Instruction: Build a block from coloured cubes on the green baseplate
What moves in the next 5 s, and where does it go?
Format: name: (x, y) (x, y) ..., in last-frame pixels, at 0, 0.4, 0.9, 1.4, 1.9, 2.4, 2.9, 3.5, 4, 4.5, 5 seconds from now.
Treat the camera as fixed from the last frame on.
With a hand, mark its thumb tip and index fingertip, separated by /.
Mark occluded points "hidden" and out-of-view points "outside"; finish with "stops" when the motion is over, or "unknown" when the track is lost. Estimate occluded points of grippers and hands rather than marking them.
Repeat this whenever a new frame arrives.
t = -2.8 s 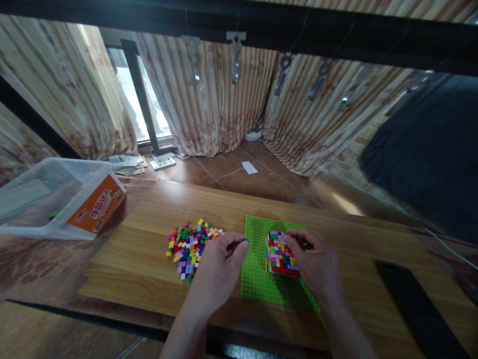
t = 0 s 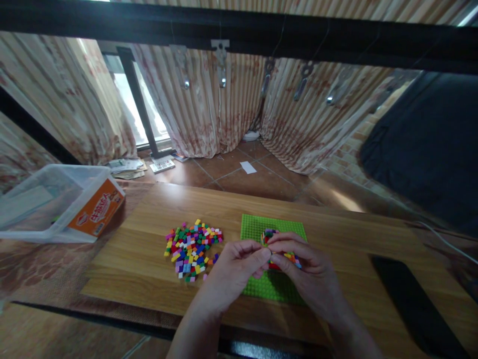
green cube: (270, 252) (273, 248) (283, 239) (278, 236) hidden hidden hidden hidden hidden hidden hidden
dark green cube: hidden hidden (221, 256) (221, 256) (221, 256) (221, 257) (220, 258) (226, 252) (288, 234) (282, 233) hidden
left hand: (274, 250)/(272, 266) (270, 249)/(271, 266) (268, 265)/(269, 267) (267, 267)/(269, 269) (267, 268)/(268, 269) (247, 245)/(253, 249) (206, 223)/(209, 224) (208, 225)/(210, 227) (222, 226)/(221, 226) stops
right hand: (271, 256)/(266, 254) (277, 249)/(273, 248) (287, 238)/(285, 240) (279, 236)/(278, 235) (276, 235)/(275, 232) (292, 231)/(292, 226) (227, 265)/(217, 262) (229, 255)/(224, 256) (291, 234)/(285, 229) (285, 233)/(277, 220) (283, 233)/(274, 224)

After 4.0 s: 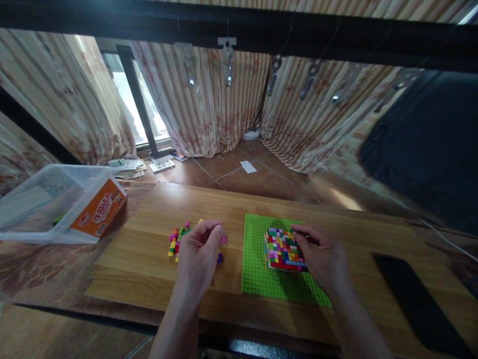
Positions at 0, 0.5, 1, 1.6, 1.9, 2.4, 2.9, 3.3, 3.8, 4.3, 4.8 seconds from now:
light pink cube: (210, 277) (210, 277) (210, 277) (210, 277) (210, 277) (211, 278) (215, 269) (254, 244) (292, 232) hidden hidden
left hand: (228, 225)/(226, 226) (227, 227)/(227, 226) (226, 227)/(227, 227) (222, 226)/(220, 228) (212, 225)/(215, 225) (210, 226)/(213, 226) (214, 226)/(215, 226) (218, 226)/(219, 225) (224, 225)/(221, 225) stops
right hand: (296, 233)/(289, 228) (289, 232)/(281, 219) (287, 232)/(278, 223) (295, 226)/(293, 220) (240, 261)/(232, 263) (209, 281)/(212, 284) (217, 273)/(214, 281) (256, 248)/(250, 248) (293, 232)/(291, 233) (288, 233)/(285, 236) (284, 232)/(283, 229)

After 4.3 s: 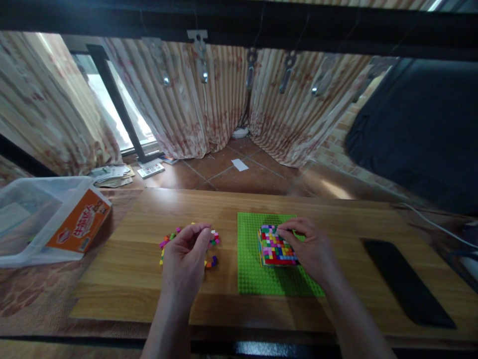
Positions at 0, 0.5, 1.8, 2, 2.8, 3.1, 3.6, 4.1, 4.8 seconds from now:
orange cube: (209, 264) (209, 264) (209, 264) (209, 264) (209, 264) (209, 266) (219, 250) (237, 243) (249, 252)
left hand: (216, 229)/(213, 228) (215, 229)/(212, 229) (216, 231)/(211, 229) (211, 230)/(208, 229) (183, 227)/(185, 225) (181, 229)/(185, 227) (212, 238)/(214, 238) (241, 248)/(238, 245) (251, 257)/(252, 264)
right hand: (280, 229)/(277, 233) (276, 229)/(275, 225) (272, 221)/(267, 226) (273, 222)/(267, 227) (221, 268)/(212, 266) (213, 270)/(206, 269) (220, 253)/(218, 253) (237, 246)/(237, 246) (248, 253)/(246, 259)

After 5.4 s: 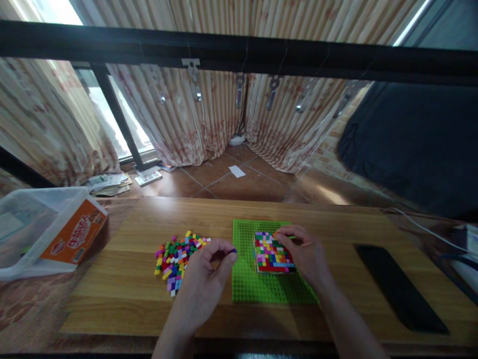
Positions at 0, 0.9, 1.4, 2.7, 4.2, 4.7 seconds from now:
purple cube: (235, 250) (229, 248) (230, 249) (257, 251) hidden hidden
left hand: (235, 253)/(236, 259) (229, 253)/(232, 255) (229, 252)/(233, 255) (259, 255)/(262, 255) (260, 267)/(261, 259) (259, 269)/(260, 259)
right hand: (278, 233)/(276, 236) (275, 234)/(273, 238) (272, 234)/(272, 237) (259, 255)/(256, 252) (276, 238)/(275, 241) (275, 238)/(275, 243)

